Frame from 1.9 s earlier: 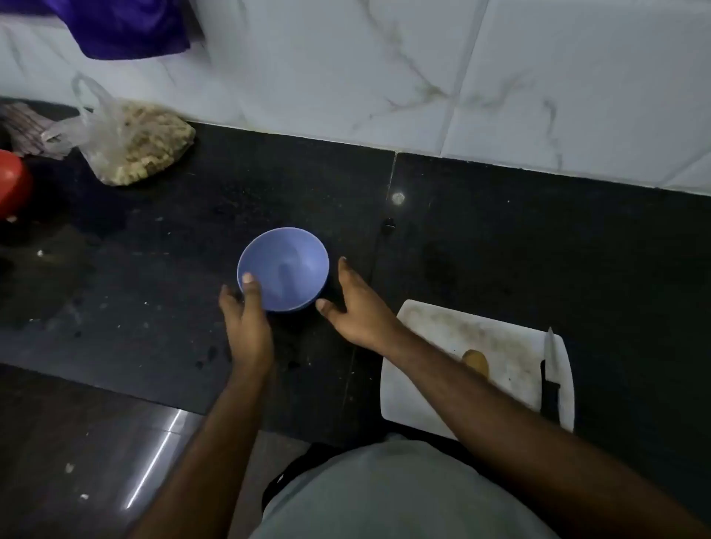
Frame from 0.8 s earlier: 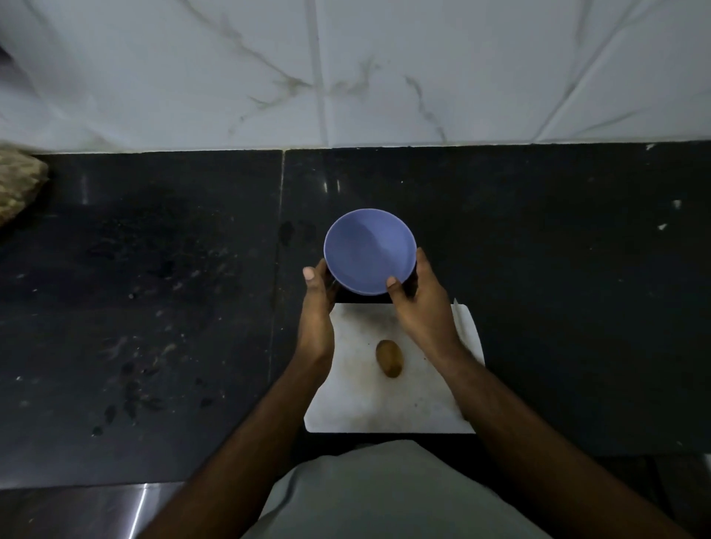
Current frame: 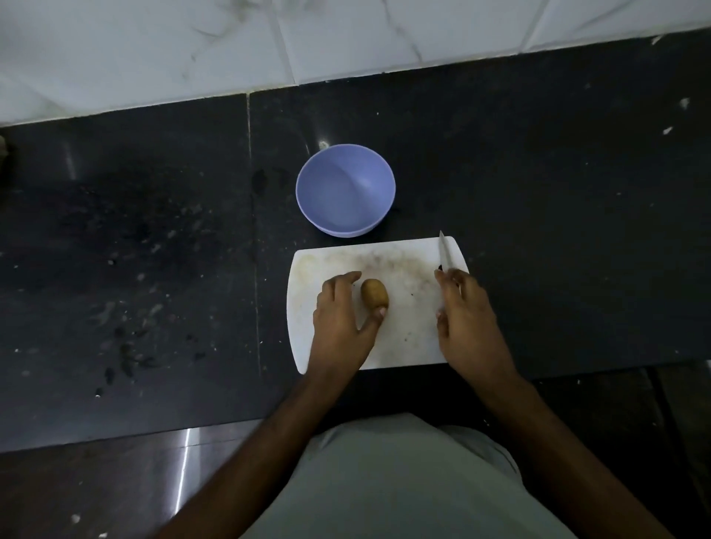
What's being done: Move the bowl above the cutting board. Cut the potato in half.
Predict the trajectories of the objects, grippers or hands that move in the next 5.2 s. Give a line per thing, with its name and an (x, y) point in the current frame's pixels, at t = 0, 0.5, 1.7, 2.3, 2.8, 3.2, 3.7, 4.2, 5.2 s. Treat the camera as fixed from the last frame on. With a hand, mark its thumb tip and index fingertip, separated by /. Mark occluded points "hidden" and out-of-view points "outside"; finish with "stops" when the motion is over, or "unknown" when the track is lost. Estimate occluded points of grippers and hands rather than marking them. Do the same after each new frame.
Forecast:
black-handled knife: (447, 262) (435, 286) (380, 291) (380, 324) (392, 337) (395, 343) (397, 355) (390, 368) (382, 356)
small brown potato: (374, 296) (371, 297) (364, 287) (364, 300) (366, 316) (368, 315) (368, 327) (368, 321) (372, 309)
left hand: (384, 307)/(360, 273) (382, 311)/(361, 283) (363, 300)/(355, 275) (367, 313)/(361, 284) (372, 329)/(363, 292) (370, 326)/(361, 293) (370, 339)/(367, 302) (367, 330)/(362, 308) (360, 313)/(361, 304)
right hand: (441, 310)/(441, 265) (448, 310)/(454, 258) (386, 297)/(381, 275) (382, 316)/(375, 291) (397, 326)/(383, 302) (396, 331)/(388, 325) (400, 338)/(401, 342) (394, 355)/(399, 351) (390, 344)/(397, 350)

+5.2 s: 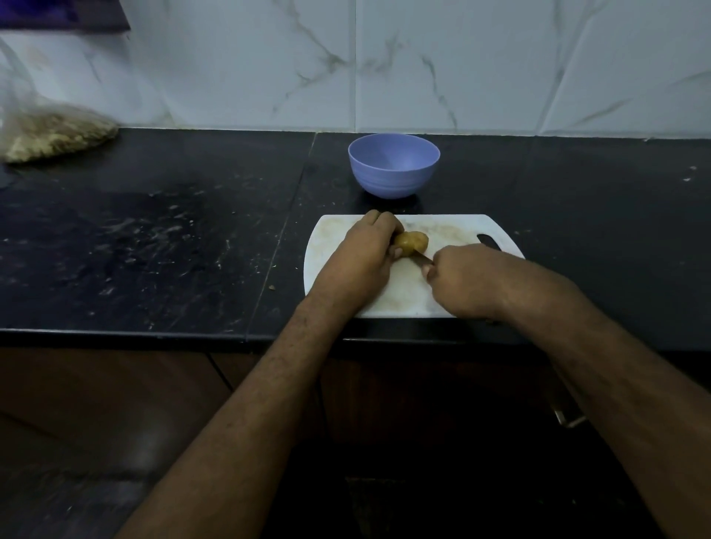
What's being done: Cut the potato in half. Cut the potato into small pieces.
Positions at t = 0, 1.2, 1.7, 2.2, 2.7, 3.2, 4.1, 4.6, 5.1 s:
black-handled knife: (423, 260) (419, 259) (404, 271) (402, 277) (401, 278) (397, 278) (413, 269) (407, 274) (397, 270)
small brown potato: (410, 242) (373, 263) stops
left hand: (396, 243)/(399, 235) (371, 271)/(371, 248) (370, 268)/(370, 254) (354, 253)/(362, 252) (371, 266)/(369, 260) (366, 264)/(364, 263) (365, 264)/(369, 233) (374, 263)/(372, 249) (372, 262)/(369, 256)
right hand: (430, 272)/(438, 285) (418, 263)/(425, 284) (404, 273)/(416, 298) (397, 282)/(416, 301) (400, 285)/(419, 300) (401, 301)/(411, 297) (411, 272)/(424, 296) (403, 281)/(418, 300) (398, 286)/(410, 291)

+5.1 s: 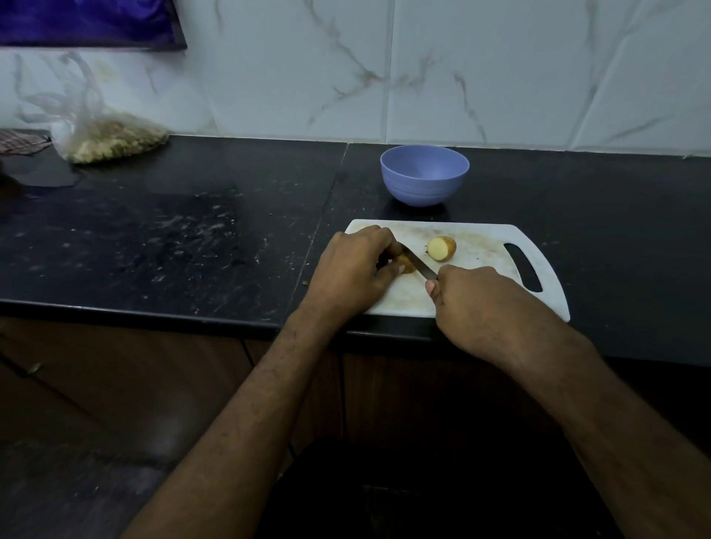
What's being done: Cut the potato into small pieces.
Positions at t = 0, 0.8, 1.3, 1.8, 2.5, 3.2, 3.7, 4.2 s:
black-handled knife: (425, 271) (443, 298) (454, 305) (452, 284) (446, 298) (452, 285) (441, 284) (461, 303)
left hand: (401, 263)/(398, 258) (405, 275)/(403, 248) (415, 271)/(424, 262) (425, 272)/(414, 262) (415, 273)/(407, 261) (426, 272)/(417, 263) (422, 273)/(415, 269) (414, 278)/(413, 260)
right hand: (426, 286)/(436, 292) (445, 318)/(457, 322) (455, 314)/(485, 336) (452, 290)/(474, 316) (443, 309)/(461, 322) (455, 291)/(473, 318) (440, 283)/(463, 313) (464, 312)/(486, 336)

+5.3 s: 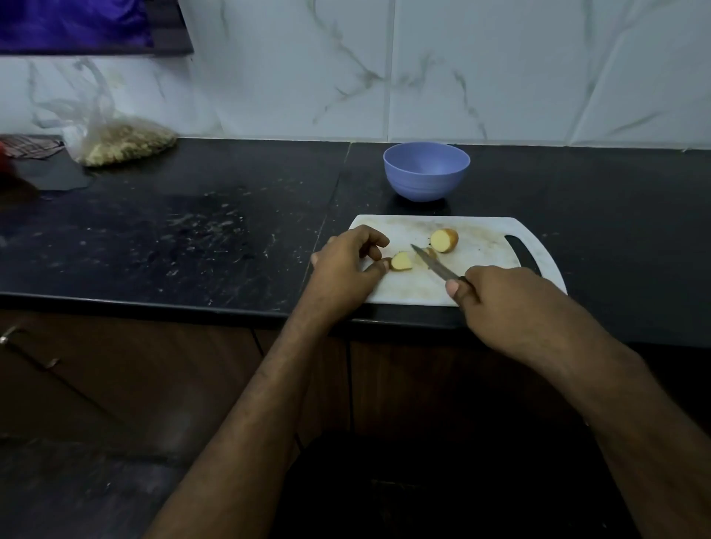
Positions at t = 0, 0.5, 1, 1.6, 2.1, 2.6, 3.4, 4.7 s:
black-handled knife: (443, 271) (431, 275) (426, 274) (413, 270) (417, 271) (414, 280) (410, 272) (411, 285)
small brown potato: (394, 262) (384, 261) (384, 260) (390, 258) (394, 258) (391, 255) (363, 262) (378, 267)
left hand: (388, 261)/(388, 242) (379, 261)/(386, 240) (389, 260)/(393, 249) (382, 249)/(383, 250) (386, 249)/(384, 254) (384, 249)/(382, 254) (368, 260)/(371, 250) (389, 274)/(400, 258)
right hand: (444, 278)/(462, 300) (430, 284)/(451, 302) (427, 283)/(447, 305) (412, 279)/(423, 297) (421, 281)/(434, 287) (423, 301)/(426, 295) (410, 280)/(424, 293) (414, 293)/(436, 309)

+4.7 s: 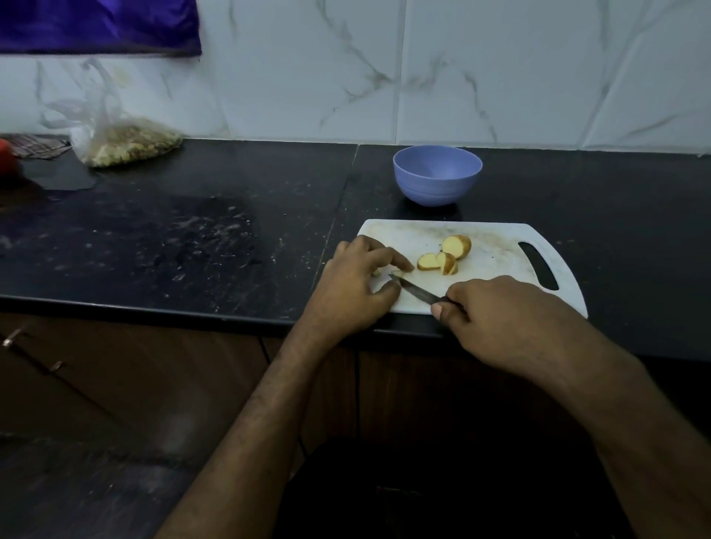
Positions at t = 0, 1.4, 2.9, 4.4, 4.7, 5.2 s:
black-handled knife: (424, 295) (419, 281) (428, 282) (478, 291) (453, 284) (452, 288)
small brown potato: (389, 275) (395, 267) (393, 260) (425, 272) stops
left hand: (400, 282)/(412, 265) (401, 261)/(393, 264) (377, 249)/(390, 250) (435, 273)/(425, 260) (426, 273)/(422, 260) (426, 272)/(421, 263)
right hand: (428, 304)/(450, 320) (423, 296)/(435, 297) (428, 293)/(444, 303) (476, 302)/(501, 323) (456, 292)/(473, 313) (456, 300)/(470, 314)

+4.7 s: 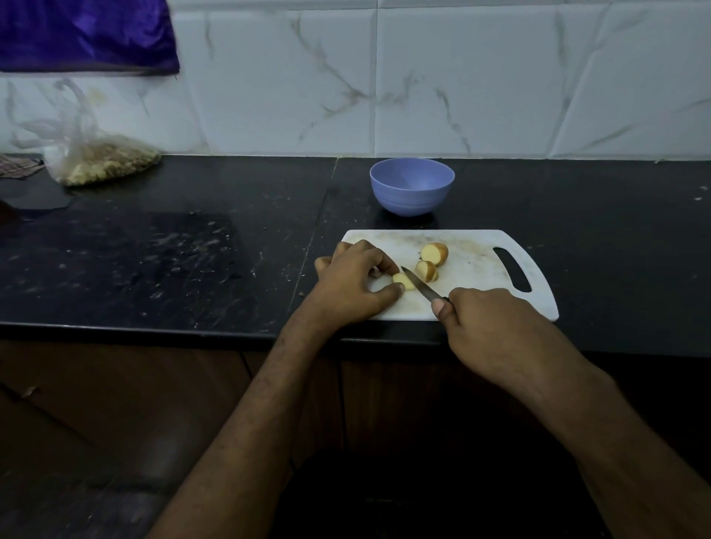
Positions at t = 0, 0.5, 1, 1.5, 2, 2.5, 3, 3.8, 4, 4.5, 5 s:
black-handled knife: (428, 291) (427, 295) (429, 290) (411, 299) (423, 313) (431, 305) (412, 299) (437, 315) (455, 317) (438, 307) (428, 310)
small brown potato: (403, 281) (401, 281) (399, 281) (394, 282) (388, 277) (392, 278) (388, 282) (407, 285) stops
left hand: (403, 281)/(399, 268) (403, 280)/(398, 271) (398, 284)/(390, 269) (396, 283)/(390, 270) (390, 277)/(391, 262) (389, 281)/(391, 278) (388, 283)/(386, 280) (401, 284)/(402, 275) (404, 289)/(405, 276) (408, 291)/(406, 286) (408, 291)/(404, 288)
right hand: (430, 299)/(448, 318) (431, 307)/(445, 320) (431, 301)/(451, 319) (415, 344)/(423, 316) (425, 336)/(436, 334) (434, 318)/(449, 327) (417, 317)/(424, 317) (445, 327)/(469, 346) (460, 324)/(483, 347) (433, 317)/(451, 335) (426, 326)/(441, 342)

